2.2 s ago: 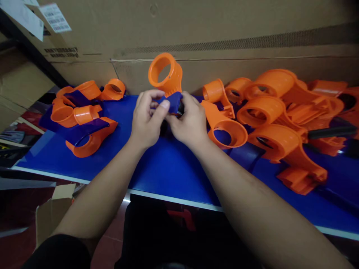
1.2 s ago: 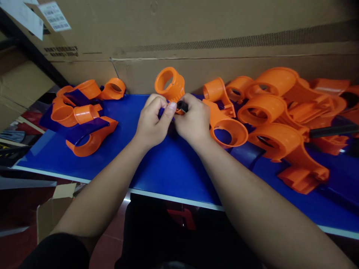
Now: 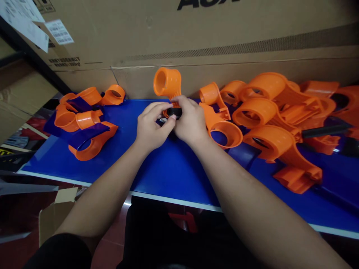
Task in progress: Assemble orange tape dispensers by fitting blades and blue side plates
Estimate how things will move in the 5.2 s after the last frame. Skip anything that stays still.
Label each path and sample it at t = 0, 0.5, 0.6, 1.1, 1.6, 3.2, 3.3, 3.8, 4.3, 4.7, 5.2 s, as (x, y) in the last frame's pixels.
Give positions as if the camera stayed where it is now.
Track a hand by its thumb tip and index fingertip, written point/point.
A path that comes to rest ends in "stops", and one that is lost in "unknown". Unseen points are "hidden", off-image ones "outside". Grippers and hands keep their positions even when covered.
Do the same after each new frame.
small orange tape dispenser frame: (169, 90) (168, 93) (171, 92) (184, 82) (175, 95) (225, 78) (235, 71) (279, 56) hidden hidden hidden
small blue side plate: (168, 110) (168, 110) (168, 110) (168, 110) (168, 110) (168, 110) (168, 110) (168, 110) (168, 110) (168, 108) (175, 104)
black roller: (174, 112) (169, 110) (167, 107) (178, 144) (178, 140) (178, 140) (178, 140) (178, 140) (178, 140) (188, 144) (190, 142)
serrated metal blade: hidden (168, 122) (168, 122) (168, 122) hidden (172, 123) (172, 123) (172, 124) (172, 124) (179, 125) hidden
left hand: (172, 116)/(173, 106) (167, 112)/(164, 107) (164, 106)/(160, 103) (172, 146)/(172, 143) (172, 120)/(172, 107) (169, 121)/(169, 123) (169, 121)/(168, 124) (173, 123)/(169, 120) (175, 155)/(164, 116) (185, 149)/(176, 112) (189, 147)/(189, 106)
right hand: (173, 115)/(170, 101) (168, 117)/(170, 110) (169, 115)/(173, 108) (180, 106)/(182, 99) (174, 116)/(174, 107) (226, 105)/(225, 87) (231, 103)/(231, 82) (249, 88)/(263, 63) (248, 85)/(278, 54) (223, 84)/(239, 65) (190, 97)/(196, 84)

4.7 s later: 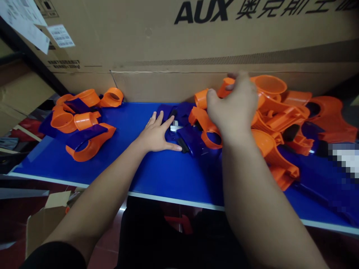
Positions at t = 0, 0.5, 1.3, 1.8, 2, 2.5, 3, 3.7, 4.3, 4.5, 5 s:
small orange tape dispenser frame: (112, 98) (112, 98) (112, 96) (118, 92) (123, 88) (149, 98) (165, 114) (157, 96) (159, 93) (158, 93) (169, 120)
curved blue cover: hidden hidden hidden hidden hidden (153, 98) (162, 108) (152, 102) (173, 107) (169, 111) hidden
left hand: (181, 150)/(172, 115) (184, 149)/(184, 109) (132, 99)/(128, 102) (139, 95)/(133, 88) (143, 92)/(138, 83) (151, 82)/(149, 72) (154, 86)/(156, 82) (140, 89)/(144, 80) (176, 107)/(172, 107) (173, 105)/(167, 108) (167, 102)/(161, 114)
right hand: (214, 91)/(228, 75) (185, 102)/(191, 90) (176, 108)/(178, 100) (165, 138)/(161, 136) (164, 138)/(162, 137) (162, 118)/(170, 108) (159, 112)/(155, 105) (163, 115)/(166, 104) (171, 112)/(167, 102) (170, 113)/(165, 104) (166, 122)/(160, 113)

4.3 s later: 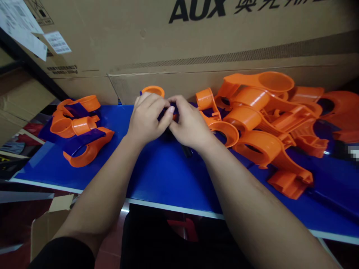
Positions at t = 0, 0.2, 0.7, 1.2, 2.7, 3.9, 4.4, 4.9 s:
small orange tape dispenser frame: (154, 96) (152, 96) (164, 124) (164, 121) (173, 105) (157, 116) (167, 140) (175, 128)
curved blue cover: (170, 110) (167, 114) hidden hidden (129, 130) stops
small blue side plate: hidden hidden hidden hidden hidden (139, 86) (170, 108) (170, 105)
left hand: (173, 109)/(170, 109) (170, 107)/(165, 110) (164, 104)/(158, 117) (166, 105)/(162, 110) (176, 119)/(175, 107) (136, 85)/(148, 75) (171, 104)/(178, 98) (169, 115)/(175, 96)
right hand: (168, 115)/(165, 104) (168, 116)/(162, 107) (164, 125)/(158, 115) (164, 124)/(161, 112) (181, 98)/(181, 103) (181, 96)/(182, 80) (164, 115)/(163, 107) (177, 114)/(175, 102)

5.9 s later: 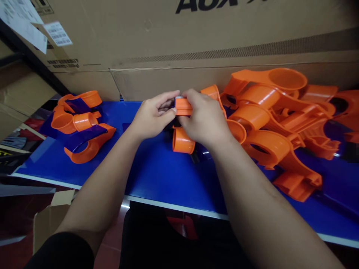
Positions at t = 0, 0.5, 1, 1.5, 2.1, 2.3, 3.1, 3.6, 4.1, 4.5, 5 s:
small orange tape dispenser frame: (183, 129) (183, 129) (182, 131) (182, 130) (184, 127) (184, 128) (182, 135) (183, 139) (187, 145) (193, 146) (198, 146)
small blue side plate: (173, 105) (170, 108) (168, 110) (172, 112) (159, 104) (167, 109) stops
black roller: hidden hidden hidden hidden hidden hidden (168, 117) (157, 126) hidden hidden hidden
left hand: (173, 111)/(181, 93) (170, 116)/(182, 98) (162, 112)/(180, 99) (169, 114)/(186, 101) (161, 100)/(156, 104) (165, 109)/(161, 115) (166, 111)/(169, 111) (155, 132)/(152, 129) (167, 115)/(175, 112) (166, 116)/(171, 117) (167, 117)/(168, 118)
right hand: (182, 111)/(179, 100) (181, 113)/(177, 104) (177, 114)/(176, 106) (179, 113)/(179, 103) (181, 107)/(186, 103) (182, 109)/(185, 103) (175, 118)/(176, 110) (175, 122)/(175, 114) (171, 127)/(171, 120) (173, 132)/(176, 125) (175, 131)/(176, 126)

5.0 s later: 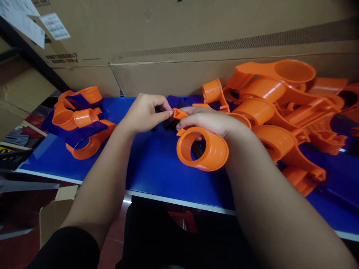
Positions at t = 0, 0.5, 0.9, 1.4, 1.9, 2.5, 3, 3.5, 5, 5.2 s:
small orange tape dispenser frame: (200, 142) (211, 143) (195, 141) (185, 111) (185, 107) (195, 101) (229, 82) (206, 93) (199, 89) (196, 89)
curved blue cover: hidden hidden hidden (147, 122) (147, 122) (147, 122) (147, 122) (147, 122) (166, 112) (166, 111)
serrated metal blade: hidden hidden hidden (177, 91) (174, 96) (171, 103) (165, 96) (181, 110) (189, 121) (189, 121)
left hand: (169, 113)/(170, 114) (171, 116)/(170, 117) (171, 106)/(169, 107) (168, 95)/(165, 97) (167, 100)/(167, 103) (165, 99)/(167, 103) (154, 98)/(157, 99) (173, 113)/(173, 115) (186, 131)/(165, 113) (189, 155)/(172, 114)
right hand: (176, 126)/(177, 121) (182, 127)/(177, 123) (178, 124)/(171, 110) (182, 115)/(176, 75) (188, 110)/(175, 79) (199, 101)/(185, 73) (230, 92)/(223, 43) (232, 81)/(256, 54) (196, 99)/(208, 76) (193, 100)/(204, 75)

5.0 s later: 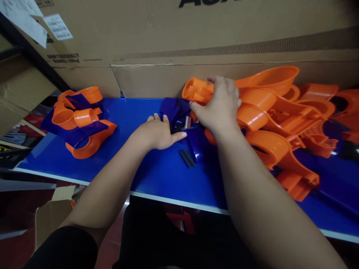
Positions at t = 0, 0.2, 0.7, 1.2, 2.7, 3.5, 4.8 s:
black roller: (187, 158) (191, 157) (194, 154) stops
large orange tape dispenser with blue cover: (90, 139) (90, 139) (90, 139) (93, 136) (197, 81) (181, 91) (184, 98)
left hand: (185, 132)/(165, 114) (187, 156)/(171, 115) (188, 153)/(176, 113) (97, 135)/(83, 123) (186, 103)/(178, 98) (196, 106)/(163, 83) (172, 90)/(167, 104)
right hand: (195, 101)/(207, 80) (192, 102)/(203, 78) (184, 105)/(198, 79) (189, 97)/(199, 77) (204, 72)/(185, 79) (178, 90)/(177, 82) (176, 92)/(172, 88)

